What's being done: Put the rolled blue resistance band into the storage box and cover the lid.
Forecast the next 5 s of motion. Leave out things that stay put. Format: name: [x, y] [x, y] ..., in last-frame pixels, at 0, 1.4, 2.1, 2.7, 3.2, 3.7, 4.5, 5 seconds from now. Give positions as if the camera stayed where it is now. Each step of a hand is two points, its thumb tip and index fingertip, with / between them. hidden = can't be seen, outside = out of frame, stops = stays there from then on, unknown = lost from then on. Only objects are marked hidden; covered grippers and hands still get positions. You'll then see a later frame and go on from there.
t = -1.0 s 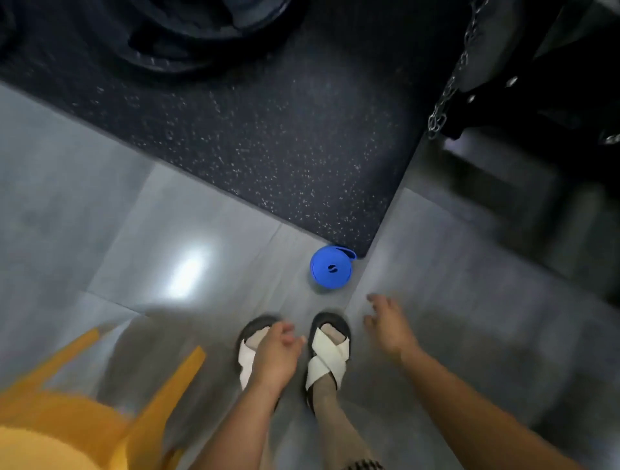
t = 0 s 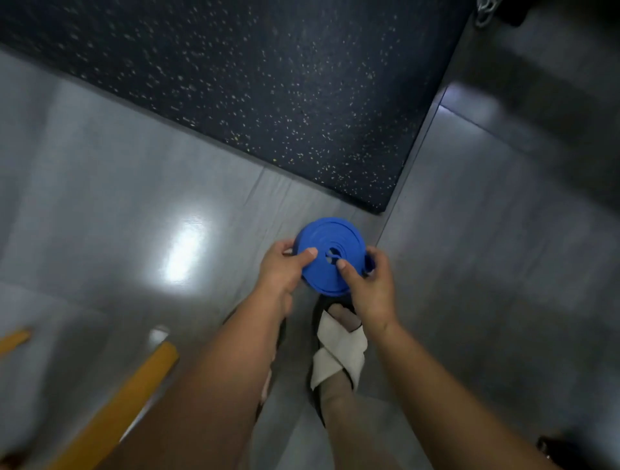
rolled blue resistance band: [331, 256] hidden hidden hidden hidden hidden outside outside

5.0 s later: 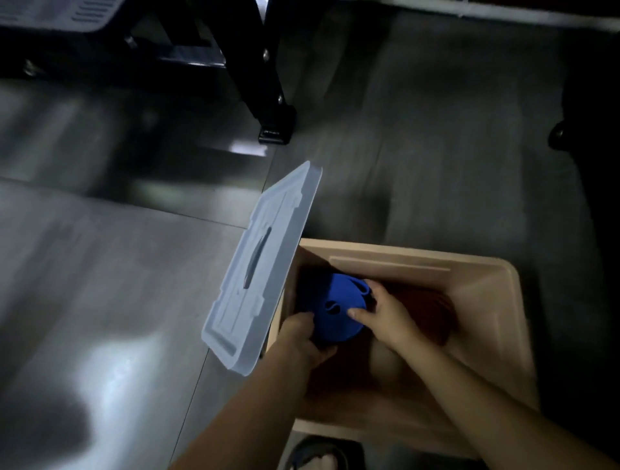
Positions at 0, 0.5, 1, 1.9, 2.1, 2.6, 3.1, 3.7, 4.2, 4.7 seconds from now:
gray plastic box lid with handle: [262, 264] [262, 264] [262, 264] [260, 259] [301, 246] [392, 285] [404, 260] [402, 262] [403, 254] [402, 255]
left hand: [314, 314]/[317, 317] [319, 314]/[321, 316] [349, 277]/[337, 256] [228, 335]/[224, 329] [218, 312]/[226, 315] [285, 282]/[289, 267] [312, 253]/[310, 223] [315, 250]/[309, 220] [322, 234]/[305, 234] [308, 230]/[304, 228]
right hand: [345, 311]/[360, 280] [344, 300]/[353, 274] [363, 263]/[358, 273] [300, 217]/[311, 187] [415, 146]/[412, 147] [503, 272]/[514, 282] [515, 263]/[519, 272] [517, 279]/[537, 271] [510, 286]/[528, 277] [521, 280]/[526, 264]

